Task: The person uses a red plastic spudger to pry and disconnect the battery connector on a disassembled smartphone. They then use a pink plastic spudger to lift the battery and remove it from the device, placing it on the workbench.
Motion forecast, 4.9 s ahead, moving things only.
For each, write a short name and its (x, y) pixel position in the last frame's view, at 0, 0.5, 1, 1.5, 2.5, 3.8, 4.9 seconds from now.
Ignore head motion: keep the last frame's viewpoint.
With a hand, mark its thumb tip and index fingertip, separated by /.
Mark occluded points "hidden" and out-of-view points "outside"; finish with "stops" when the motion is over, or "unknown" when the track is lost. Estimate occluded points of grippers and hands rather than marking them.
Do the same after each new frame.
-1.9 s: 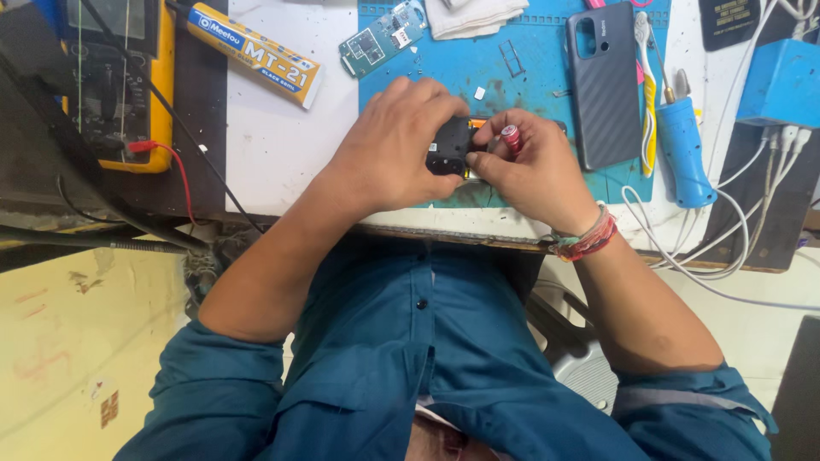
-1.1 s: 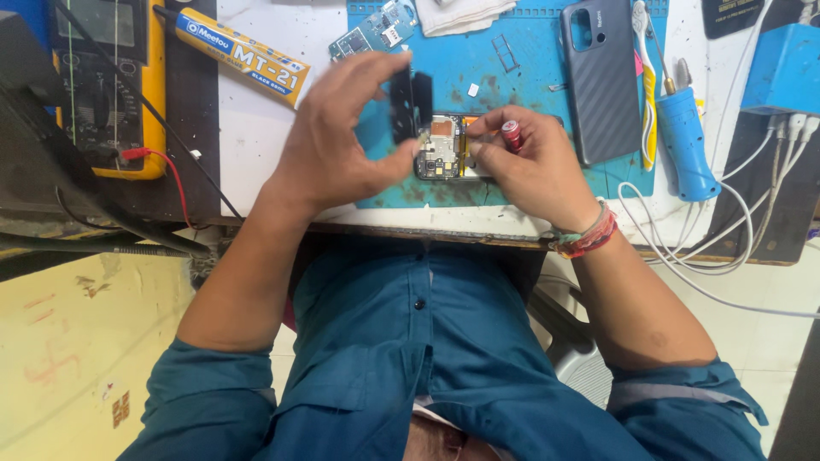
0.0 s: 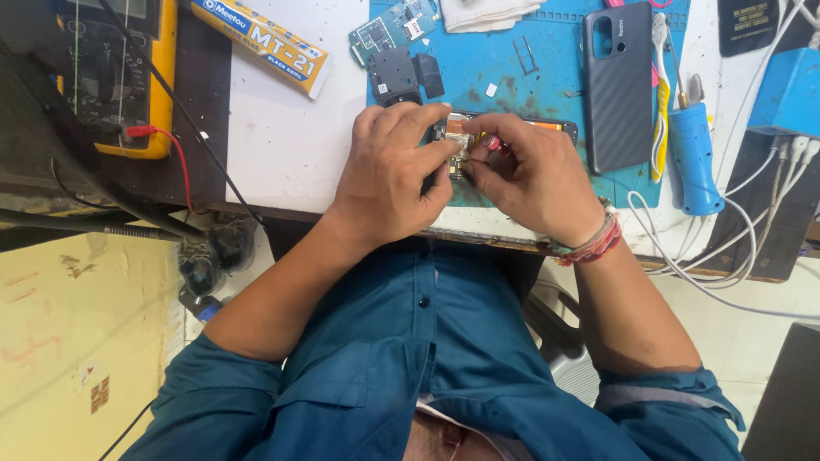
red precision screwdriver: (495, 146) (549, 88) (503, 131) (492, 115) (610, 132) (571, 123) (575, 112)
opened smartphone with orange battery: (484, 143) (493, 152) (488, 153) (491, 153) (471, 158) (474, 159) (473, 150)
small round fingerprint sensor with flex cable: hidden (500, 88) (461, 61) stops
left hand: (445, 174)/(454, 145) (446, 178)/(456, 148) (446, 172)/(458, 140) (443, 175)/(454, 145) (436, 199)/(423, 125) (444, 199)/(431, 99) (516, 227)/(517, 197)
right hand: (469, 168)/(464, 126) (498, 94)/(514, 65) (481, 144)/(485, 130) (476, 141)/(483, 123) (624, 137)/(674, 119) (584, 107)/(600, 92) (590, 101)/(601, 81)

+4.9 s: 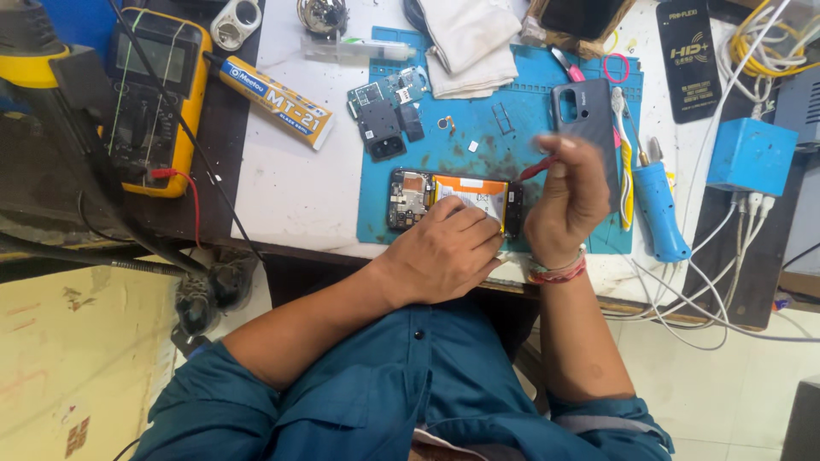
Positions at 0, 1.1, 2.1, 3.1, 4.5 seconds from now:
red precision screwdriver: (538, 168) (539, 170) (540, 200) (557, 188) (544, 178)
left hand: (496, 265)/(495, 239) (494, 265)/(493, 239) (487, 231)/(485, 215) (484, 231)/(469, 229) (501, 247)/(496, 222)
right hand: (549, 160)/(556, 144) (560, 171)/(571, 141) (570, 202)/(607, 172) (556, 187)/(578, 175) (561, 168)/(573, 148)

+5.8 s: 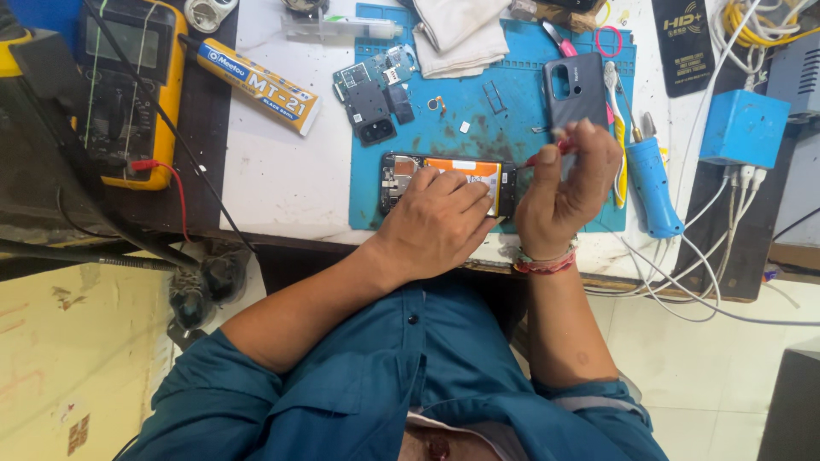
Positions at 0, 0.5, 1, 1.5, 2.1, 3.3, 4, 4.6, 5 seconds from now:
red precision screwdriver: (548, 152) (560, 186) (549, 179) (537, 176) (538, 171) (540, 178) (546, 173) (569, 190) (556, 190)
left hand: (491, 227)/(484, 203) (482, 216)/(483, 203) (487, 217)/(478, 208) (477, 195)/(470, 190) (487, 225)/(479, 207) (488, 225)/(484, 204) (489, 224)/(485, 203) (481, 221)/(481, 209) (481, 219)/(478, 210)
right hand: (560, 154)/(580, 123) (577, 190)/(618, 165) (560, 178)/(599, 157) (554, 160)/(562, 147) (557, 163)/(564, 146) (562, 178)/(567, 154) (569, 175)/(585, 145) (587, 193)/(625, 174) (572, 196)/(607, 173)

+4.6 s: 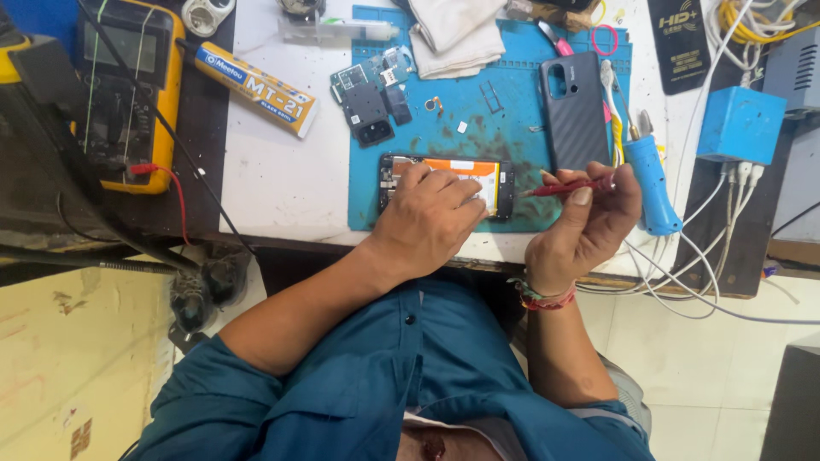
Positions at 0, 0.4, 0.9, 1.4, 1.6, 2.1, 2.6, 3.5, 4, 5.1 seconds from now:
red precision screwdriver: (568, 187) (555, 188) (528, 194) (527, 190) (525, 192) (538, 178) (541, 176) (538, 188) (554, 189) (519, 176)
left hand: (479, 219)/(479, 207) (479, 217)/(477, 208) (479, 205)/(472, 194) (483, 232)/(480, 187) (481, 226)/(479, 187) (480, 224)/(476, 187) (480, 225)/(476, 188) (483, 229)/(479, 192) (484, 228)/(482, 188) (474, 216)/(464, 209)
right hand: (586, 190)/(624, 171) (571, 194)/(606, 170) (541, 178)/(555, 174) (539, 185)/(547, 175) (537, 182)/(553, 173) (556, 173)/(564, 161) (559, 175)/(566, 152) (558, 188)/(563, 164) (569, 194)/(609, 167) (525, 181)/(537, 167)

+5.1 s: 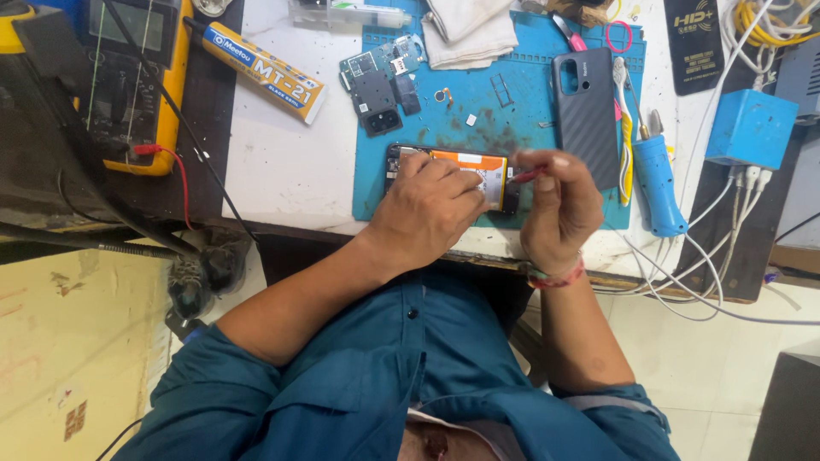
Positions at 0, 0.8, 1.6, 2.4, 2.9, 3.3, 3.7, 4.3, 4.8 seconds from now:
red precision screwdriver: (529, 174) (543, 174) (524, 156) (523, 150) (516, 162) (533, 156) (555, 183) (536, 195) (517, 198)
opened smartphone with orange battery: (454, 178) (466, 180) (433, 166) stops
left hand: (481, 213)/(471, 206) (479, 221)/(469, 177) (483, 204)/(473, 190) (475, 201)/(474, 188) (473, 206)/(474, 190) (478, 198)/(475, 185) (472, 194)/(474, 182) stops
right hand: (535, 180)/(548, 165) (519, 177)/(541, 171) (524, 155)/(537, 138) (529, 157)/(546, 129) (528, 158)/(548, 128) (545, 159)/(582, 130) (570, 189)/(606, 168) (551, 201)/(581, 179) (519, 195)/(528, 188)

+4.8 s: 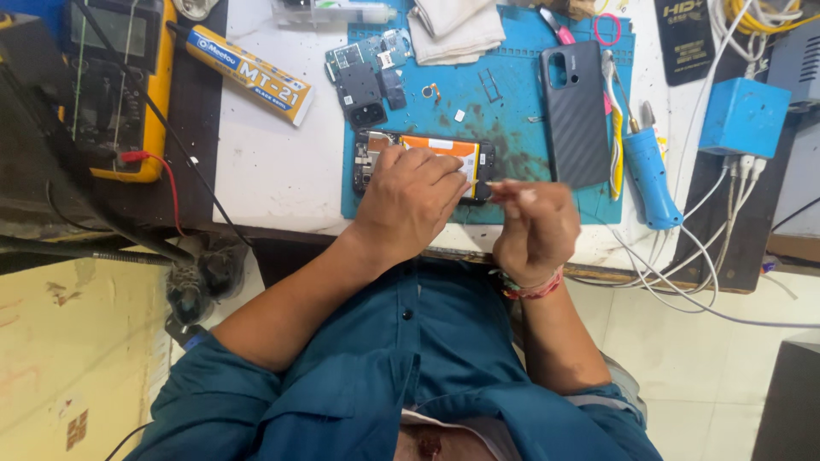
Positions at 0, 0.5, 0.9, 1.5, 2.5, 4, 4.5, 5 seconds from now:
red precision screwdriver: (507, 196) (523, 200) (512, 203) (511, 204) (512, 206) (537, 192) (525, 185) (505, 187)
left hand: (466, 190)/(465, 178) (477, 193)/(498, 151) (505, 209)/(511, 185) (492, 212)/(527, 190) (503, 222)/(501, 196) (482, 213)/(485, 201) (463, 187)/(468, 172) (464, 186)/(469, 174)
right hand: (510, 193)/(518, 186) (511, 201)/(532, 193) (503, 214)/(523, 190) (500, 215)/(518, 196) (501, 211)/(526, 208) (562, 182)/(588, 170) (546, 171)/(570, 161) (493, 186)/(507, 182)

